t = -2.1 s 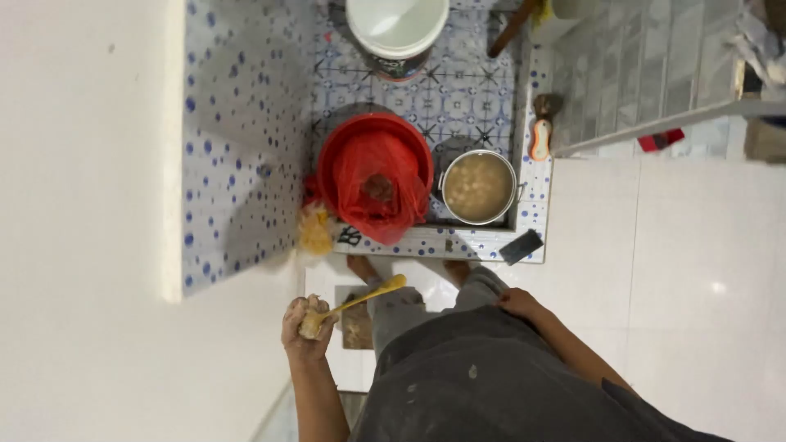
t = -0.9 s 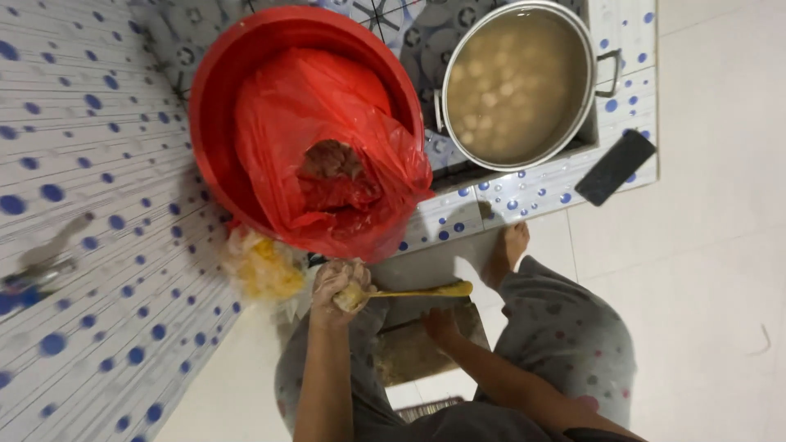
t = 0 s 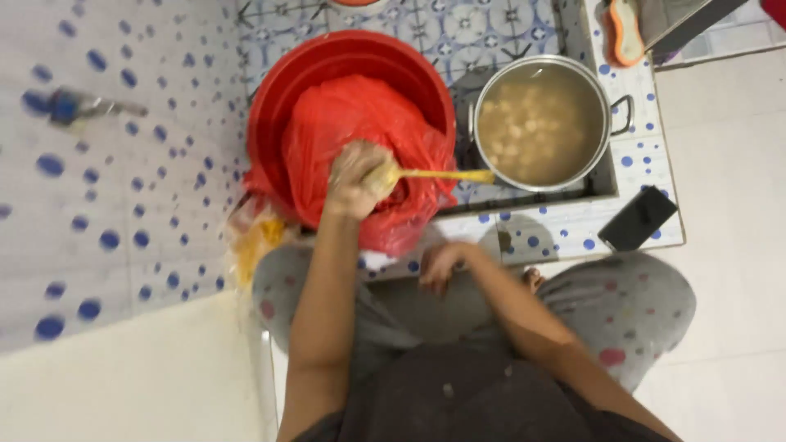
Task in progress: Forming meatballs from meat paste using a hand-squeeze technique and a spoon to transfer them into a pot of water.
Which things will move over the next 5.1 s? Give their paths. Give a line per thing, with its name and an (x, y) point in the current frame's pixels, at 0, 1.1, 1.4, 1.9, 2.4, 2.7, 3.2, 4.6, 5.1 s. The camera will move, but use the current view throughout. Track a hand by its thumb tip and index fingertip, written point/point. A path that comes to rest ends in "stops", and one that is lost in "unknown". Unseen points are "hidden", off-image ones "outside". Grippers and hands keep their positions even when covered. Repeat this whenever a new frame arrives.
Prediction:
gold metal spoon: (430, 174) (585, 182) (551, 180) (493, 177) (448, 125) (438, 96) (428, 73) (401, 135) (504, 95)
handful of meat paste: (368, 169) (352, 179) (367, 212) (328, 216) (344, 154) (355, 148) (351, 119) (356, 142) (349, 139)
pale meatball: hidden hidden hidden (316, 194) (339, 153) (350, 134) (347, 105) (376, 115) (486, 93)
left hand: (395, 172)/(390, 160) (377, 169)/(360, 176) (379, 188)/(372, 214) (348, 205)/(326, 213) (367, 149)/(357, 142) (380, 138)/(370, 140) (371, 104)/(362, 110) (363, 140)/(363, 138) (367, 130)/(360, 134)
right hand: (424, 283)/(428, 289) (585, 197)/(566, 194) (588, 192)/(584, 219) (497, 195)/(476, 185) (463, 151)/(451, 146) (454, 122)/(443, 122) (440, 91)/(428, 88) (418, 147)/(412, 144) (511, 110)/(509, 103)

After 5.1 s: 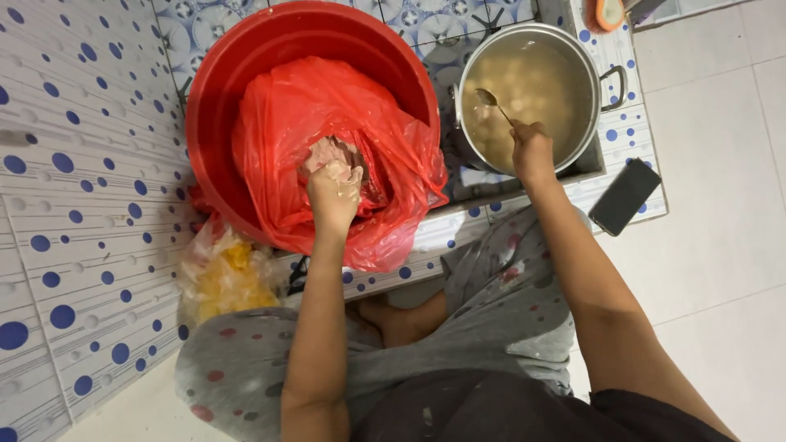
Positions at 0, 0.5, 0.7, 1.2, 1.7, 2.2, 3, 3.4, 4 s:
gold metal spoon: (504, 113) (426, 210) (410, 212) (393, 217) (393, 211) (449, 199) stops
handful of meat paste: (340, 179) (363, 177) (375, 193) (330, 198) (339, 191) (338, 189) (336, 193) (333, 200) (328, 201)
left hand: (359, 167)/(353, 173) (394, 184)/(381, 170) (390, 192)/(402, 187) (298, 162)/(317, 195) (318, 169)/(334, 184) (347, 171)/(343, 178) (349, 171)/(353, 187) (368, 182)/(347, 198) (352, 186)/(341, 192)
right hand: (512, 130)/(510, 122) (452, 223)/(441, 219) (437, 221)/(420, 219) (429, 241)/(414, 228) (425, 230)/(404, 220) (467, 223)/(458, 211) stops

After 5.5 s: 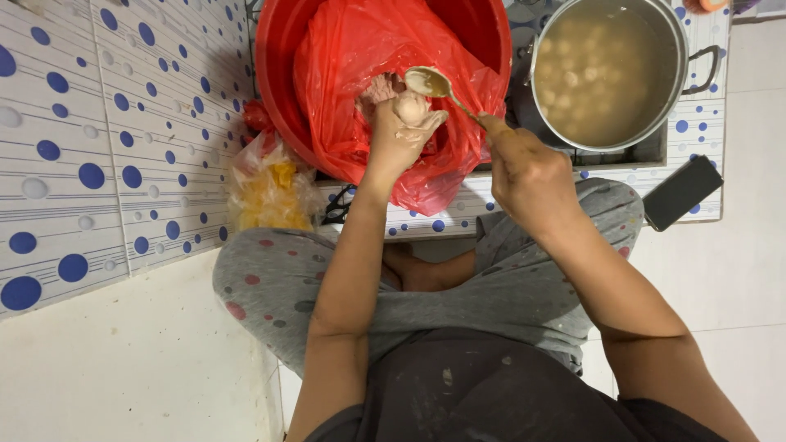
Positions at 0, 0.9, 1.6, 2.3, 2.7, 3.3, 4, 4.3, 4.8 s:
gold metal spoon: (461, 106) (600, 134) (566, 129) (525, 234) (776, 301) outside (512, 65) (492, 60) (497, 40)
handful of meat paste: (411, 122) (398, 126) (397, 104) (403, 180) (374, 232) (392, 159) (397, 82) (399, 61) (401, 57)
pale meatball: (410, 107) (578, 104) hidden hidden hidden hidden hidden hidden hidden
pale meatball: hidden hidden hidden hidden (361, 217) (383, 138) (394, 65) (398, 67) (405, 68)
left hand: (442, 116)/(430, 113) (420, 124)/(407, 120) (432, 89)/(404, 87) (390, 143)/(402, 174) (409, 221)/(386, 227) (429, 160)/(410, 138) (428, 74)/(411, 81) (432, 58)/(418, 47) (432, 43)/(424, 50)
right hand: (497, 132)/(480, 118) (615, 157)/(608, 147) (585, 167)/(577, 152) (557, 273)/(535, 250) outside outside (542, 88)/(528, 80) (523, 84)/(512, 71) (523, 70)/(513, 53)

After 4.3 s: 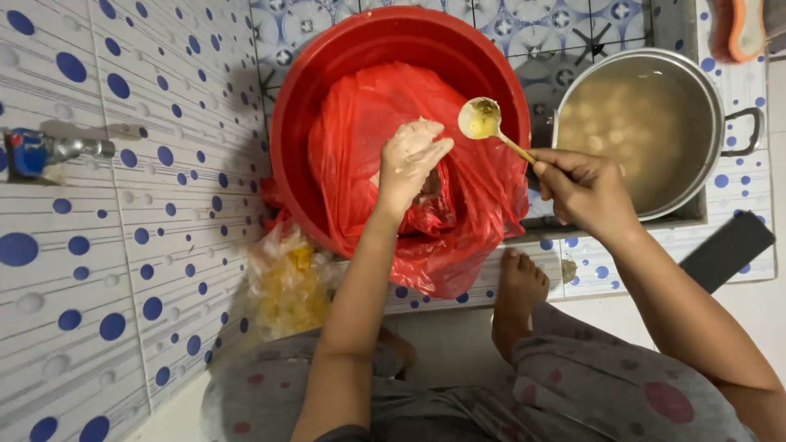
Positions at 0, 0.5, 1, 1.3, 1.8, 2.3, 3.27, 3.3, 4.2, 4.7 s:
gold metal spoon: (511, 144) (516, 130) (476, 141) (479, 179) (672, 184) (681, 191) (687, 184) (686, 183) (684, 177) (677, 177)
handful of meat paste: (418, 142) (420, 141) (428, 160) (426, 176) (417, 169) (408, 162) (389, 175) (388, 175) (413, 165) (394, 148)
pale meatball: (417, 146) (423, 147) (430, 148) (447, 163) (658, 160) (664, 177) hidden hidden hidden hidden
left hand: (450, 140)/(436, 128) (451, 129)/(443, 133) (460, 150)/(447, 154) (444, 175)/(442, 170) (437, 168)/(431, 168) (415, 166)/(405, 156) (373, 196)/(367, 188) (373, 198)/(367, 188) (432, 204)/(423, 136) (396, 132)/(393, 123)
right hand: (543, 168)/(531, 154) (543, 159)/(533, 143) (520, 171)/(495, 156) (508, 201)/(493, 192) (684, 208)/(677, 197) (698, 222)/(689, 209) (697, 208)/(692, 198) (697, 208)/(692, 197) (691, 203)/(688, 194) (686, 203)/(679, 193)

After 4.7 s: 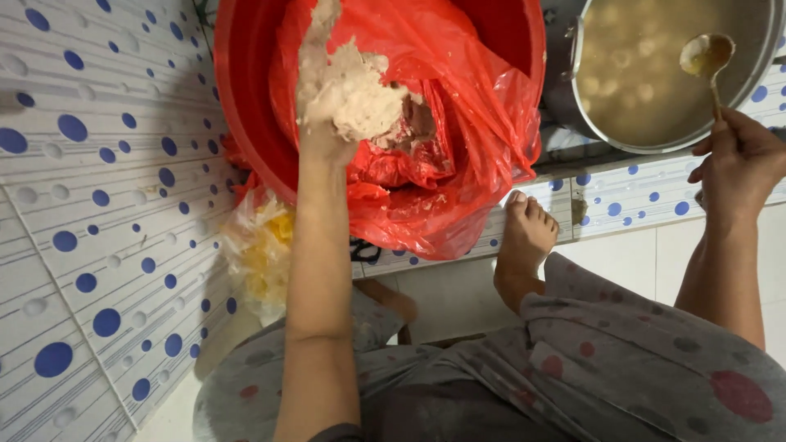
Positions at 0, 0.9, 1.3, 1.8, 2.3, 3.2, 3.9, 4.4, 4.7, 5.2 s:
gold metal spoon: (715, 91) (690, 80) (683, 78) (683, 78) (683, 79) (498, 73) (518, 125) (738, 61) (695, 56) (687, 64)
handful of meat paste: (356, 98) (387, 81) (402, 96) (407, 100) (413, 90) (427, 101) (412, 119) (395, 119) (392, 120) (403, 111)
pale meatball: hidden hidden hidden (405, 78) (413, 78) (427, 84) (482, 103) hidden hidden hidden
left hand: (355, 77)/(350, 65) (414, 83)/(397, 57) (403, 70)/(406, 55) (452, 88)/(426, 87) (445, 90)/(432, 73) (468, 93)/(442, 101) (423, 124)/(426, 119) (399, 136)/(402, 107) (401, 133)/(401, 119) (348, 79)/(404, 95)
right hand: (723, 123)/(715, 110) (703, 113)/(698, 99) (697, 108)/(690, 98) (697, 108)/(691, 96) (697, 110)/(692, 98) (556, 118)/(529, 87) (559, 146)/(546, 133) (736, 77)/(732, 57) (702, 85)/(697, 73) (699, 92)/(690, 79)

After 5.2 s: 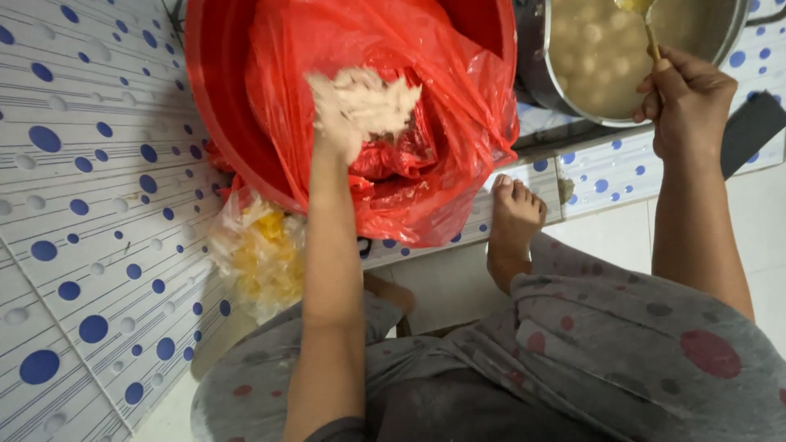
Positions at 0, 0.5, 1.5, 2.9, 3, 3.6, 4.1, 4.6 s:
gold metal spoon: (650, 29) (667, 36) (663, 48) (503, 65) (456, 74) (443, 106) (687, 71) (699, 56)
handful of meat paste: (366, 103) (381, 106) (378, 86) (378, 93) (383, 95) (386, 99) (367, 115) (364, 118)
pale meatball: hidden hidden hidden (375, 82) (381, 82) (409, 89) (666, 45) hidden
left hand: (304, 76)/(364, 87) (403, 91)/(384, 109) (407, 83)/(391, 65) (414, 84)/(394, 71) (416, 85)/(393, 75) (407, 93)/(401, 83) (378, 122)/(373, 101) (379, 128)/(366, 121)
right hand: (664, 58)/(654, 45) (677, 60)/(672, 46) (673, 69)/(664, 57) (544, 107)/(525, 79) (511, 114)/(482, 83) (477, 125)/(464, 121) (695, 94)/(691, 80) (705, 79)/(699, 68)

